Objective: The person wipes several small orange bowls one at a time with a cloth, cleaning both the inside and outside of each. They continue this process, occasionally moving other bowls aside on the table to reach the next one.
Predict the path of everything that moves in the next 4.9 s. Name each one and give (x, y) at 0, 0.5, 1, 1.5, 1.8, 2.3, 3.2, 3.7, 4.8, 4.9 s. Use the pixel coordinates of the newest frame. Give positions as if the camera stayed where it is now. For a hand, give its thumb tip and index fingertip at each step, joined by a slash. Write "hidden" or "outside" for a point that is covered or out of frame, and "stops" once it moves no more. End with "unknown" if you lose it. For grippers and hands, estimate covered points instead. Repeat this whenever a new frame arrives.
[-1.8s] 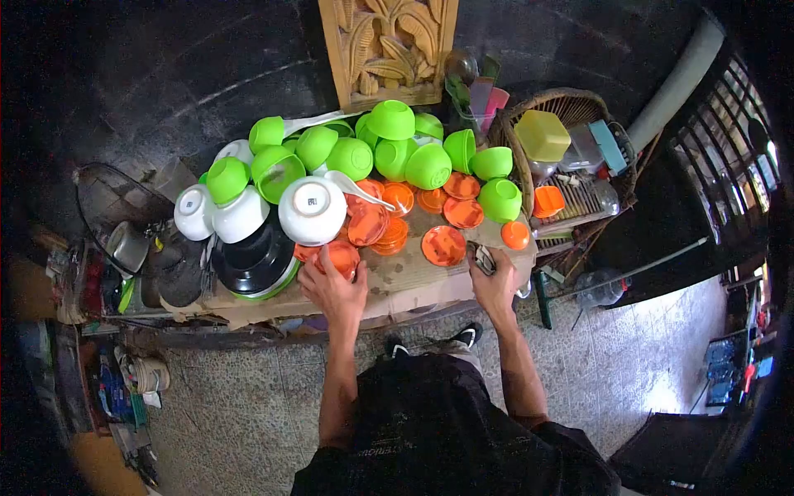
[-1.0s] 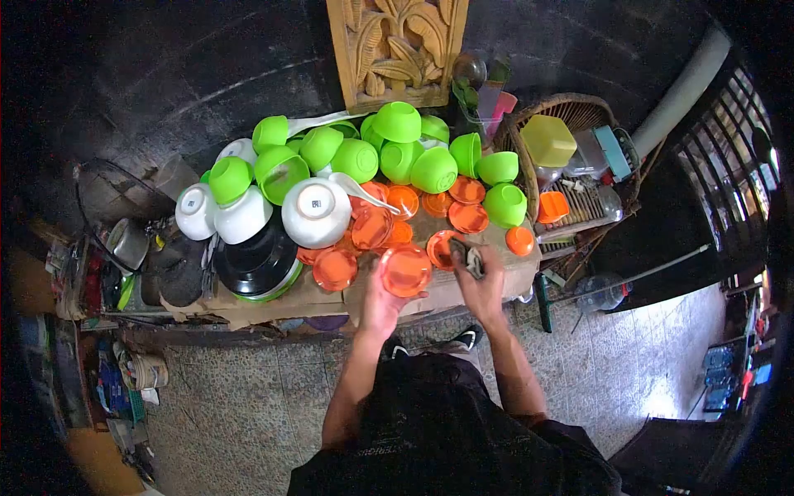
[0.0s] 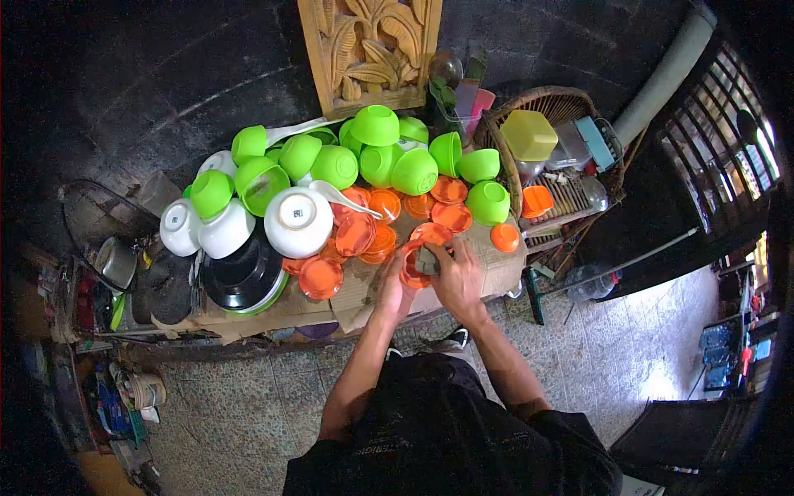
grey-green cloth: (427, 262) (418, 293) (419, 261) (424, 282) (416, 267) (435, 284) (429, 291) (441, 263) (411, 288) (412, 294)
right hand: (436, 269)/(431, 246) (426, 301)/(417, 275) (427, 270)/(423, 243) (433, 290)/(423, 267) (424, 277)/(419, 251) (440, 297)/(429, 272) (436, 299)/(427, 274) (444, 278)/(446, 245) (423, 298)/(410, 271) (426, 302)/(413, 275)

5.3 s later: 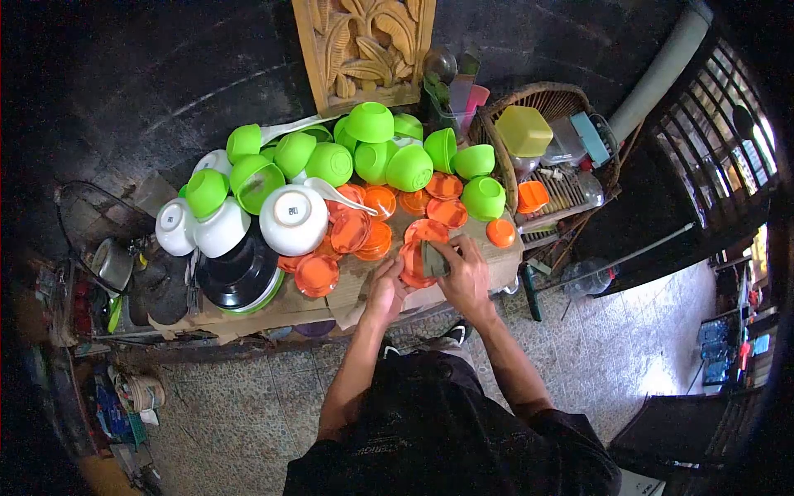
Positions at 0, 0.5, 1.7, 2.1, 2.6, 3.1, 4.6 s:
grey-green cloth: (434, 259) (423, 291) (413, 293) (445, 260) (418, 266) (439, 263) (450, 253)
left hand: (398, 255)/(412, 248) (392, 250)/(406, 242) (384, 248)/(399, 238) (388, 249)/(404, 238) (392, 252)/(409, 247) (398, 254)/(412, 245) (387, 251)/(406, 241)
right hand: (444, 271)/(435, 242) (433, 301)/(419, 274) (425, 301)/(411, 274) (451, 276)/(445, 241) (430, 276)/(423, 246) (444, 279)/(440, 247) (457, 263)/(451, 231)

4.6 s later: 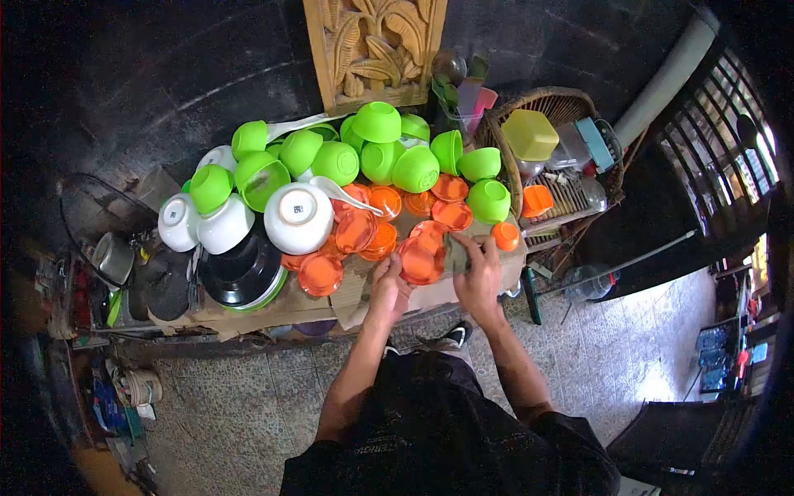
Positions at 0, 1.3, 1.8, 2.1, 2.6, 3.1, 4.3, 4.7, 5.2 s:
small orange plastic dish: (422, 259) (414, 262) (423, 261) (426, 273) (445, 257) (435, 252) (438, 244) stops
grey-green cloth: (455, 255) (432, 263) (418, 292) (459, 269) (476, 252) (461, 241) (477, 249) (442, 262) (403, 282)
left hand: (392, 252)/(411, 242) (397, 251)/(412, 239) (399, 253)/(414, 243) (396, 254)/(411, 243) (417, 261)/(411, 243) (426, 264)/(416, 244) (343, 272)/(317, 258) (335, 278)/(302, 258) (335, 271)/(304, 257)
right hand: (462, 265)/(457, 234) (439, 272)/(430, 248) (428, 296)/(418, 274) (457, 278)/(461, 257) (461, 250)/(469, 245) (448, 242)/(465, 248) (464, 247)/(471, 243) (430, 263)/(438, 258) (393, 289)/(400, 266)

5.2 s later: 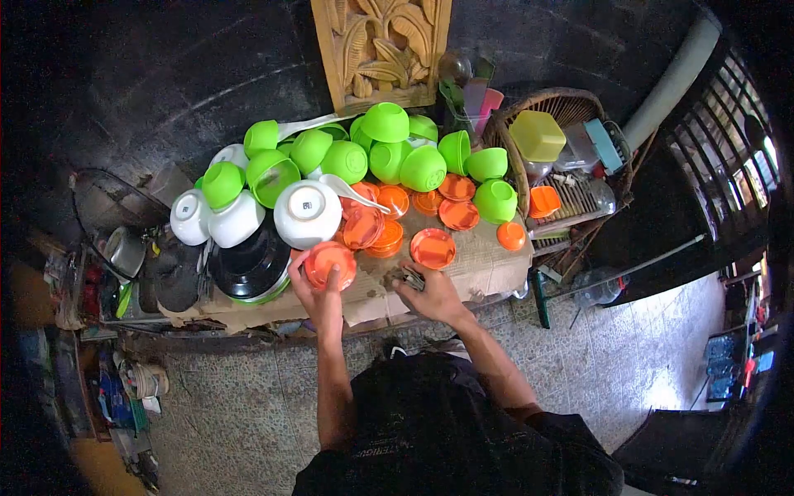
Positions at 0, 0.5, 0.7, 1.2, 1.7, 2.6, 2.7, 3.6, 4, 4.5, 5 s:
small orange plastic dish: (329, 265) (395, 271) (421, 266) (428, 265) (429, 257) (426, 259) (426, 261) (426, 258) (426, 259) (422, 269) (427, 259)
grey-green cloth: (408, 279) (442, 256) (451, 253) (439, 282) (417, 283) (425, 291) (440, 287) (408, 292) (443, 292) (424, 257) (440, 277)
left hand: (341, 265)/(311, 251) (383, 265)/(391, 250) (401, 255)/(413, 246) (408, 253)/(423, 248) (405, 251)/(421, 245) (405, 251)/(417, 243) (406, 251)/(418, 242) (395, 246)/(420, 242) (402, 249)/(415, 241) (401, 254)/(411, 244) (404, 250)/(418, 246)
right hand: (398, 285)/(405, 263) (431, 257)/(438, 249) (443, 258)/(452, 242) (447, 295)/(437, 270) (430, 292)/(419, 264) (436, 303)/(426, 272) (449, 300)/(440, 269) (418, 300)/(407, 276) (451, 298)/(440, 273) (424, 267)/(426, 239) (446, 287)/(437, 260)

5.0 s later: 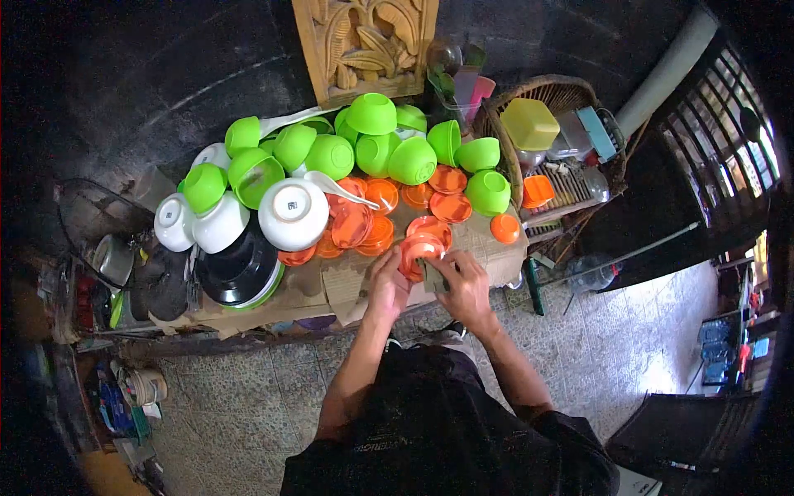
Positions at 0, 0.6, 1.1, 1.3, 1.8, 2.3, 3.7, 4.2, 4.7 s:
small orange plastic dish: (419, 255) (422, 252) (414, 262) (416, 248) (414, 257) (417, 256) (418, 260) (400, 265) (397, 267)
grey-green cloth: (433, 275) (419, 285) (420, 256) (408, 276) (427, 255) (437, 279) (450, 248) (415, 292) (403, 295)
left hand: (395, 248)/(410, 243) (397, 246)/(409, 239) (396, 249)/(409, 239) (393, 247)/(404, 239) (393, 246)/(405, 236) (391, 245)/(406, 235) (392, 249)/(403, 238) (391, 249)/(402, 243) (386, 252)/(403, 227)
right hand: (439, 285)/(429, 258) (428, 290)/(418, 266) (427, 265)/(424, 239) (416, 287)/(408, 260) (436, 265)/(430, 238) (443, 288)/(436, 261) (448, 253)/(453, 232) (411, 305)/(410, 275) (415, 298)/(400, 277)

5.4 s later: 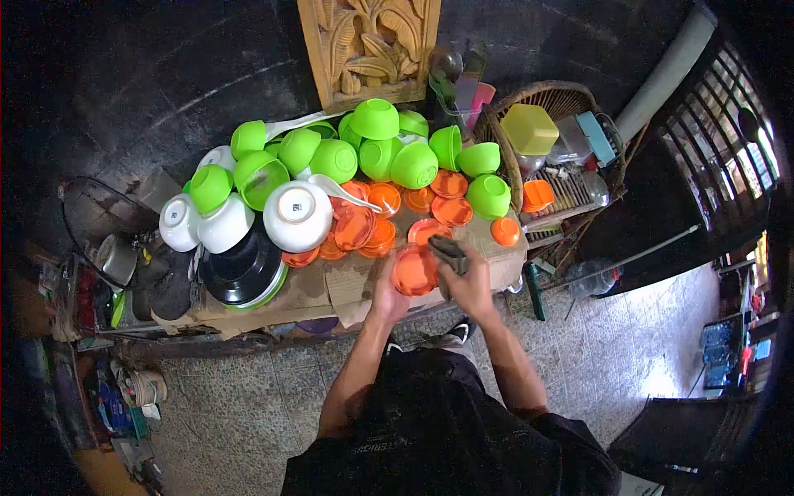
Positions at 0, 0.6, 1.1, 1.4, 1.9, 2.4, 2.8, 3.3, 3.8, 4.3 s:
grey-green cloth: (448, 254) (411, 296) (425, 258) (401, 283) (428, 263) (405, 285) (437, 268) (400, 285) (430, 265) (413, 296)
right hand: (438, 260)/(442, 244) (421, 310)/(406, 279) (431, 269)/(428, 241) (408, 294)/(403, 265) (432, 276)/(427, 250) (412, 296)/(403, 269) (437, 282)/(433, 259) (405, 297)/(397, 271) (437, 275)/(429, 253) (419, 308)/(411, 280)

